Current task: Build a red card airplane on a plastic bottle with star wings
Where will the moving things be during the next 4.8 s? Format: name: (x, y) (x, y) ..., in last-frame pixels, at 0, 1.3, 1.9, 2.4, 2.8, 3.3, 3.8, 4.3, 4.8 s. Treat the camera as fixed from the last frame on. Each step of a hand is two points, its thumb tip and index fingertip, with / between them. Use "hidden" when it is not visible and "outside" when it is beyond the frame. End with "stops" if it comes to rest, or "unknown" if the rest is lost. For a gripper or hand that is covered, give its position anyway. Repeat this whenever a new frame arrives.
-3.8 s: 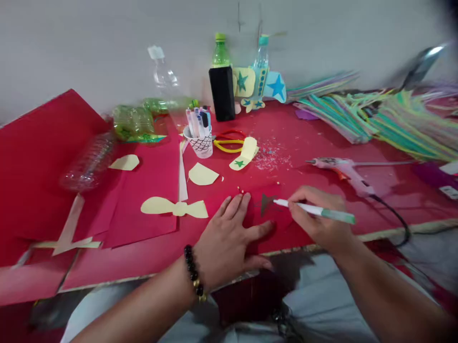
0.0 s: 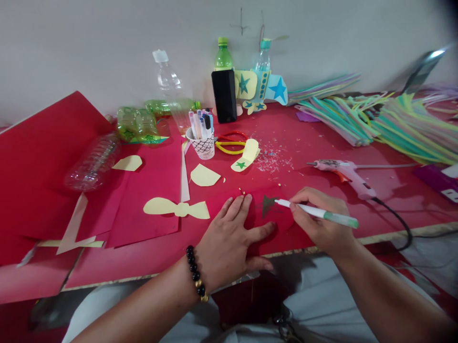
white and green marker: (317, 212) (315, 213) (323, 213) (316, 212) (313, 213) (320, 211) (322, 212) (326, 211) (327, 212)
right hand: (293, 204)/(294, 208) (291, 207)/(291, 212) (296, 206)/(297, 214) (294, 207)/(293, 213) (292, 209)/(291, 214) (293, 205)/(293, 212) (294, 207)/(296, 214) (299, 207)/(300, 214) (298, 208)/(301, 217)

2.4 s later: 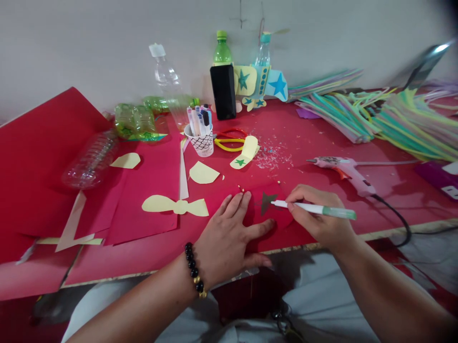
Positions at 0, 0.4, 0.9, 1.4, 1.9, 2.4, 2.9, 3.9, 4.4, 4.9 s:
white and green marker: (315, 209) (312, 210) (318, 208) (321, 209) (325, 208) (326, 209) (310, 206) (316, 209) (317, 210) (309, 218)
right hand: (293, 204)/(292, 210) (291, 206)/(290, 211) (292, 203)/(292, 209) (293, 204)/(295, 212) (298, 204)/(299, 211) (297, 205)/(300, 214) (291, 203)/(288, 207) (291, 206)/(289, 210) (291, 206)/(291, 212) (285, 216)/(282, 220)

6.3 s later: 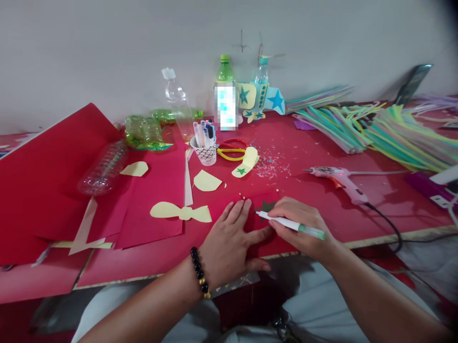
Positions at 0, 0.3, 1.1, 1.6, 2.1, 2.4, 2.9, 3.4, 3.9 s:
white and green marker: (292, 225) (300, 220) (294, 224) (301, 224) (300, 213) (301, 216) (308, 220) (305, 221) (302, 226)
right hand: (274, 221)/(270, 221) (279, 214)/(278, 216) (277, 219)/(274, 220) (279, 217)/(279, 221) (281, 207)/(278, 206) (282, 211)/(280, 214) (286, 214)/(284, 220) (284, 218)/(282, 221) (280, 224)/(278, 226)

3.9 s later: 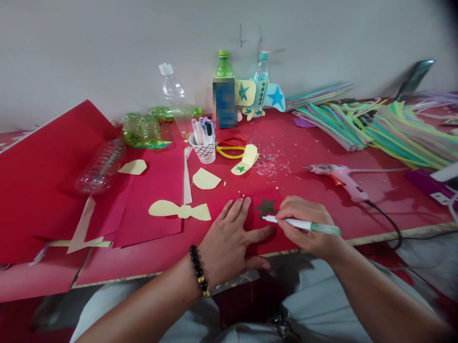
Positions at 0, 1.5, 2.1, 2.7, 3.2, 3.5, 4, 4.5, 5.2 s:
white and green marker: (302, 224) (315, 214) (322, 212) (316, 213) (320, 212) (313, 211) (305, 208) (306, 209) (311, 212)
right hand: (280, 222)/(278, 224) (291, 208)/(290, 213) (296, 205)/(298, 212) (291, 208)/(292, 214) (294, 207)/(296, 214) (291, 206)/(290, 212) (283, 203)/(282, 206) (283, 203)/(283, 206) (286, 204)/(287, 211)

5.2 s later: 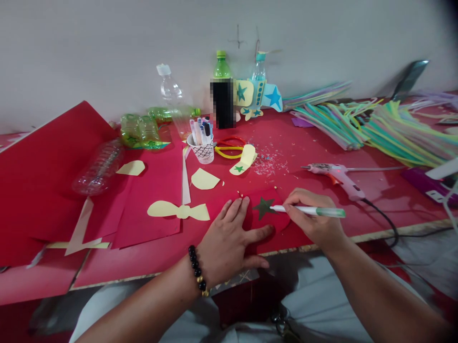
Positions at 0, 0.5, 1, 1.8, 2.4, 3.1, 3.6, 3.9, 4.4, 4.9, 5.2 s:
white and green marker: (308, 211) (299, 211) (299, 210) (309, 210) (327, 193) (311, 231) (304, 221) (324, 215) (318, 224) (318, 227) (288, 226)
red card wing with green star: (264, 209) (264, 209) (264, 209) (264, 209) (264, 209) (263, 212) (269, 192) stops
plain red card wing: (216, 201) (216, 201) (216, 201) (216, 201) (216, 201) (220, 218) (222, 212) (250, 216) (259, 229) (252, 223) (247, 226)
left hand: (272, 269)/(274, 227) (271, 269)/(274, 227) (271, 268)/(274, 227) (271, 268)/(274, 227) (271, 269)/(276, 226) (214, 204)/(212, 197) (222, 197)/(218, 188) (243, 203)/(238, 193) (249, 221)/(250, 214) (249, 261)/(247, 232) (248, 265)/(250, 237)
right hand: (284, 203)/(285, 210) (280, 207)/(278, 210) (281, 206)/(277, 208) (285, 203)/(285, 211) (313, 183)/(306, 175) (290, 230)/(282, 221) (293, 220)/(283, 213) (305, 211)/(296, 204) (300, 221)/(289, 211) (292, 220)/(287, 216) (265, 222)/(265, 222)

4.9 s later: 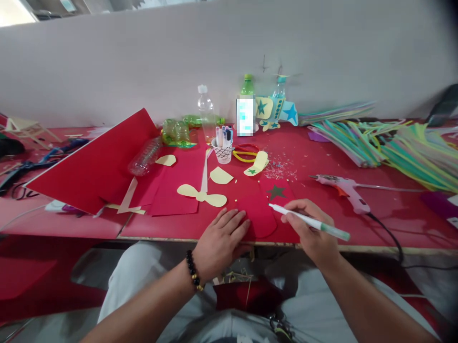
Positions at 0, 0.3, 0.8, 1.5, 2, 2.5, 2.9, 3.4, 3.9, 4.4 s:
white and green marker: (310, 221) (285, 219) (281, 215) (280, 217) (279, 227) (283, 215) (279, 214) (287, 219) (293, 221) (273, 224)
left hand: (249, 246)/(251, 222) (248, 249)/(253, 227) (250, 259)/(259, 234) (250, 262)/(260, 234) (250, 262)/(261, 233) (251, 264)/(261, 233) (252, 265)/(262, 232) (251, 263)/(262, 232) (251, 262)/(262, 232) (251, 263)/(263, 227)
right hand: (289, 213)/(285, 211) (266, 213)/(266, 214) (264, 210)/(264, 210) (263, 211)/(263, 213) (262, 222)/(261, 224) (266, 210)/(265, 210) (263, 209)/(262, 209) (270, 212)/(269, 217) (275, 216)/(275, 222) (256, 218)/(254, 220)

